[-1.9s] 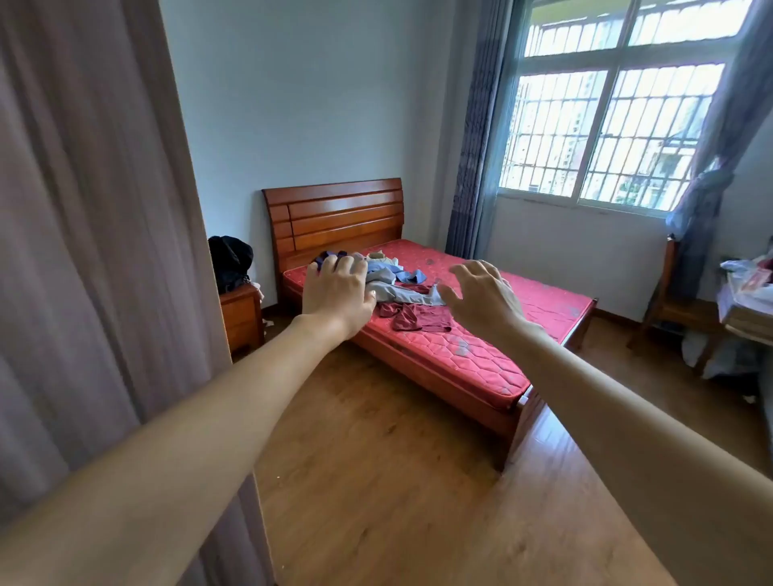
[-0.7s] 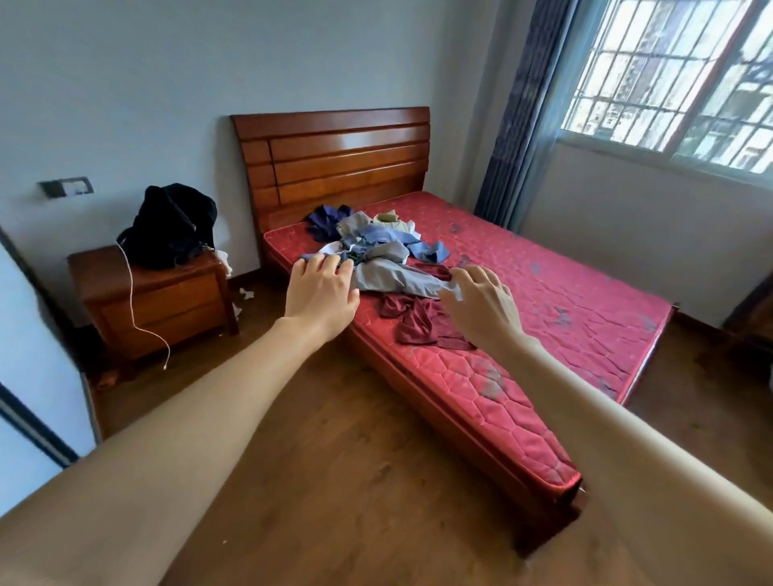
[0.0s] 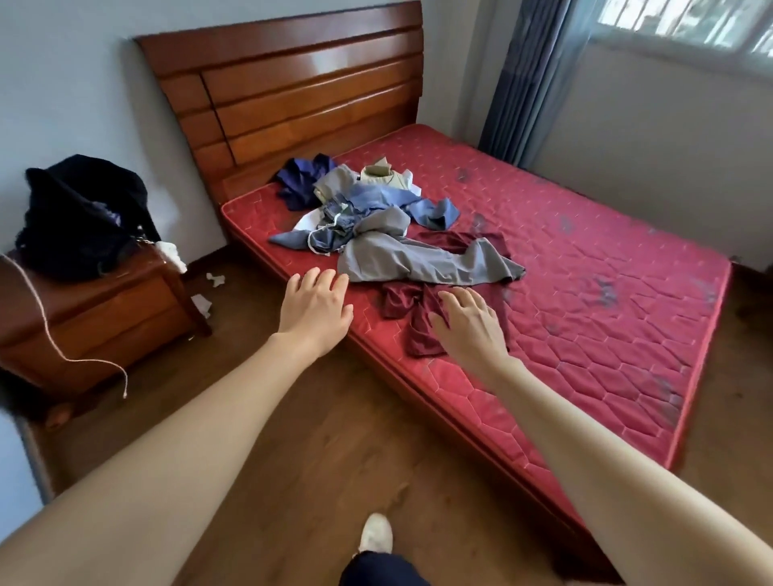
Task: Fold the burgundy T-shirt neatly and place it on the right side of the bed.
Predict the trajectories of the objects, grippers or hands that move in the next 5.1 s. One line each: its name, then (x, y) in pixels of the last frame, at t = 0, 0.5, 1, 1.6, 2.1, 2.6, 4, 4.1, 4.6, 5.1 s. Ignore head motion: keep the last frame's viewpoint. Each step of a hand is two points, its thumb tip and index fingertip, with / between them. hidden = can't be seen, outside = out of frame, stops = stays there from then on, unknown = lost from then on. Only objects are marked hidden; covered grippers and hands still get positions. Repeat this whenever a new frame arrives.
burgundy short-sleeved shirt: (435, 296) (435, 296) (435, 296) (435, 296) (458, 275) (499, 175) (474, 347) (474, 347) (508, 289) (490, 320)
left hand: (350, 299)/(342, 269) (404, 248)/(401, 232) (438, 277)/(439, 265) (440, 336)/(431, 314) (445, 287)/(451, 279) (499, 92)/(504, 88) (505, 285)/(509, 275) (506, 296)/(511, 283) (532, 247)/(531, 246) (491, 296)/(491, 295)
right hand: (433, 311)/(442, 289) (468, 270)/(477, 260) (490, 291)/(502, 286) (475, 335)/(494, 326) (506, 292)/(507, 290) (591, 81)/(591, 80) (526, 309)/(539, 308) (518, 321)/(532, 320) (562, 276)/(564, 275) (527, 341)/(533, 335)

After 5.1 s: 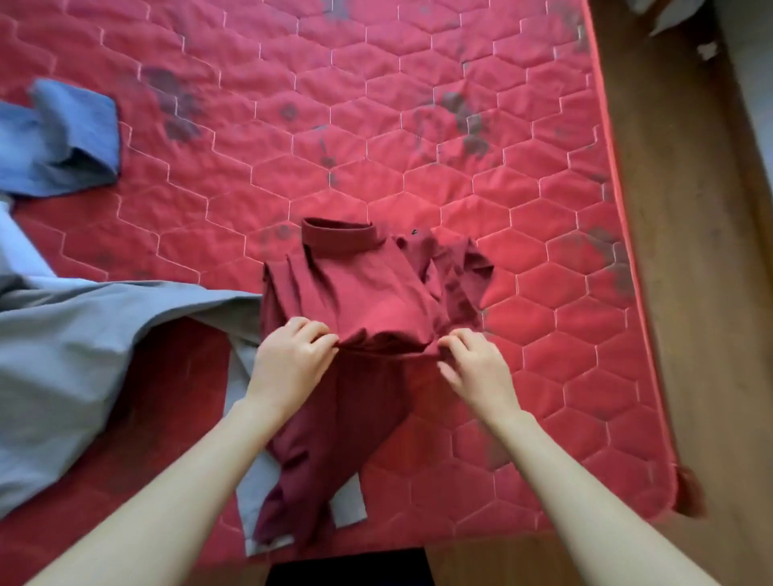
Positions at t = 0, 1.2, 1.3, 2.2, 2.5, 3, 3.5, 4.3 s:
left hand: (333, 345)/(330, 339) (306, 237)/(315, 234) (294, 237)/(304, 235) unknown
right hand: (444, 368)/(445, 345) (394, 272)/(398, 262) (410, 277)/(409, 269) unknown

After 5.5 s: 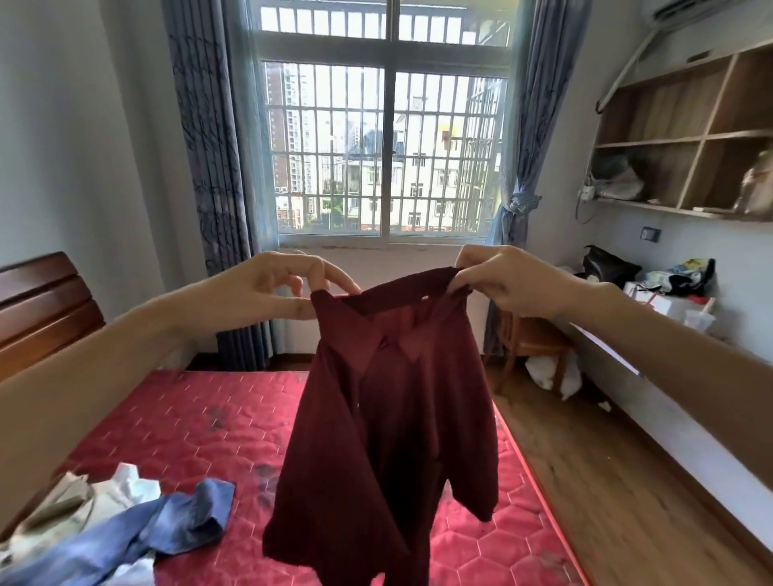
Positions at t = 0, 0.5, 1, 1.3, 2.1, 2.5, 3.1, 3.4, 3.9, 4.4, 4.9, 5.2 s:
burgundy short-sleeved shirt: (386, 429) (385, 430) (391, 423) (393, 439) (374, 474) (350, 468) (361, 432) (376, 434) (402, 463) outside outside outside
left hand: (335, 309)/(321, 312) (327, 300)/(331, 296) (327, 300)/(311, 293) (332, 336)/(328, 328) (370, 289)/(369, 293) (347, 312)/(359, 305) (337, 379)/(335, 360) (339, 413)/(341, 409) (340, 434)/(338, 422) outside outside outside
right hand: (466, 284)/(446, 293) (460, 309)/(449, 303) (460, 285)/(457, 265) (446, 306)/(446, 300) (378, 312)/(360, 295) (363, 315)/(362, 266) (364, 280)/(379, 288) (385, 284)/(397, 291) (468, 313)/(474, 316) (611, 401)/(599, 396) (483, 501)/(505, 508) (441, 532)/(453, 534)

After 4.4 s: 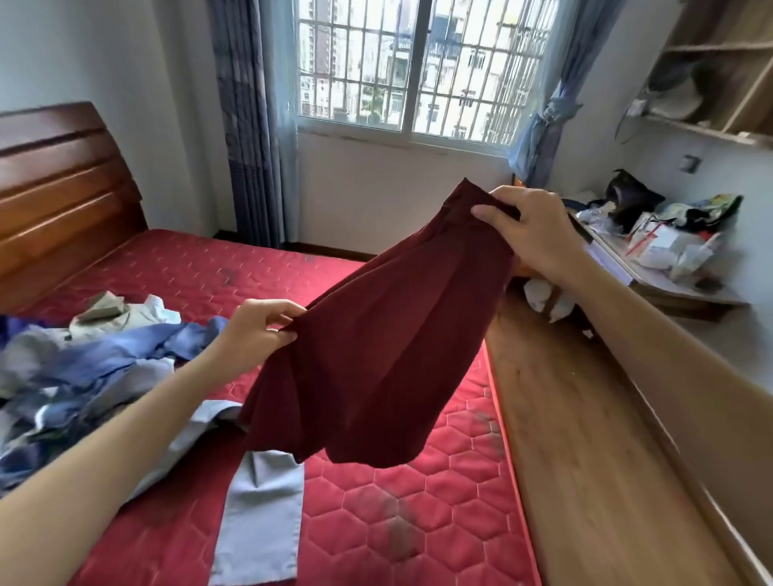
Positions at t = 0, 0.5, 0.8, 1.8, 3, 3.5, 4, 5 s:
burgundy short-sleeved shirt: (386, 344) (386, 456) (370, 470) (366, 400) (370, 404) (365, 401) (369, 385) (372, 386)
left hand: (290, 339)/(311, 319) (315, 424)/(326, 411) (316, 436)/(325, 425) (346, 430)/(338, 420) (355, 412)/(349, 399) (344, 378)/(338, 369) (307, 348)/(297, 342) (299, 328)/(294, 328)
right hand: (471, 203)/(473, 208) (415, 335)/(430, 341) (392, 372)/(400, 374) (391, 421)/(397, 408) (384, 411)/(388, 399) (381, 379)/(385, 367) (330, 363)/(329, 349) (311, 357)/(313, 356)

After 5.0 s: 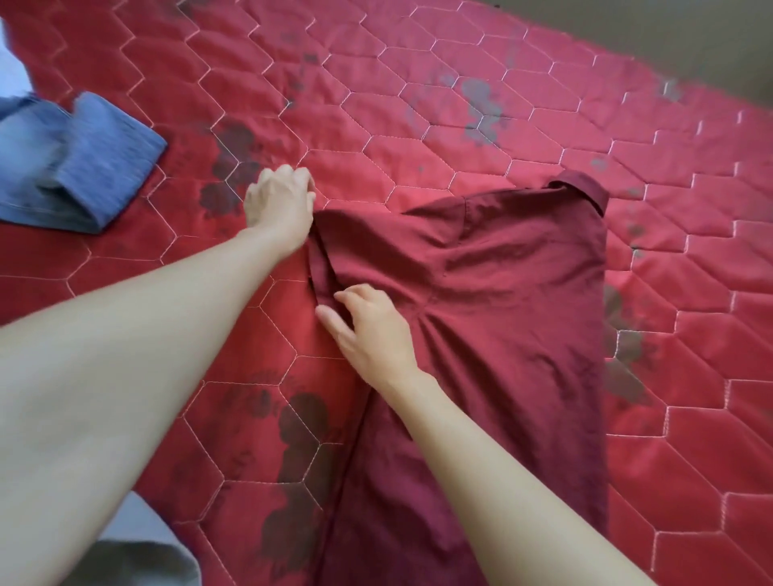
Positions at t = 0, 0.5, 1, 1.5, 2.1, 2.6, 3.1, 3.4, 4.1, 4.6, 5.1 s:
burgundy short-sleeved shirt: (477, 387) (478, 396) (466, 451) (466, 471) outside outside outside outside outside outside outside
left hand: (314, 191)/(304, 187) (322, 295)/(310, 263) (371, 576)/(344, 504) outside outside outside outside outside/(228, 537) (250, 531)/(251, 496) (363, 530)/(383, 470) outside
right hand: (323, 308)/(336, 298) (389, 377)/(406, 330) (510, 576)/(534, 524) outside outside outside outside outside outside outside outside

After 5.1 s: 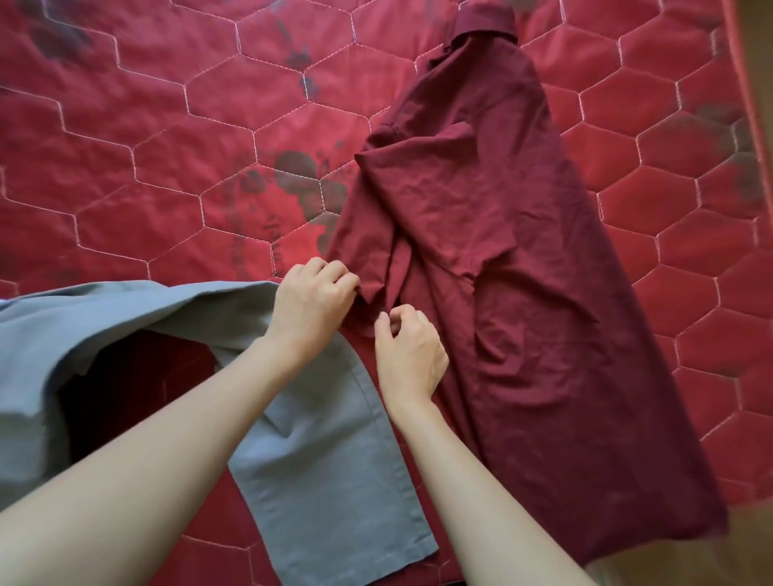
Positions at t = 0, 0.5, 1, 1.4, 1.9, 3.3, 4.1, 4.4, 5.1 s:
burgundy short-sleeved shirt: (531, 302) (534, 303) (530, 307) (530, 306) (535, 302) (516, 289) (519, 296) (532, 291) (525, 291)
left hand: (342, 290)/(344, 294) (258, 277)/(260, 276) (249, 271)/(250, 276) (249, 271)/(249, 275) (306, 235)/(305, 198) (319, 244)/(294, 231) (288, 237)/(293, 232) (338, 141)/(349, 129) (414, 215)/(404, 177)
right hand: (384, 311)/(390, 318) (392, 332)/(405, 326) (362, 327)/(382, 317) (377, 336)/(379, 326) (458, 279)/(477, 259) (363, 244)/(373, 218) (357, 337)/(348, 298) (421, 243)/(425, 220) (439, 287)/(442, 251)

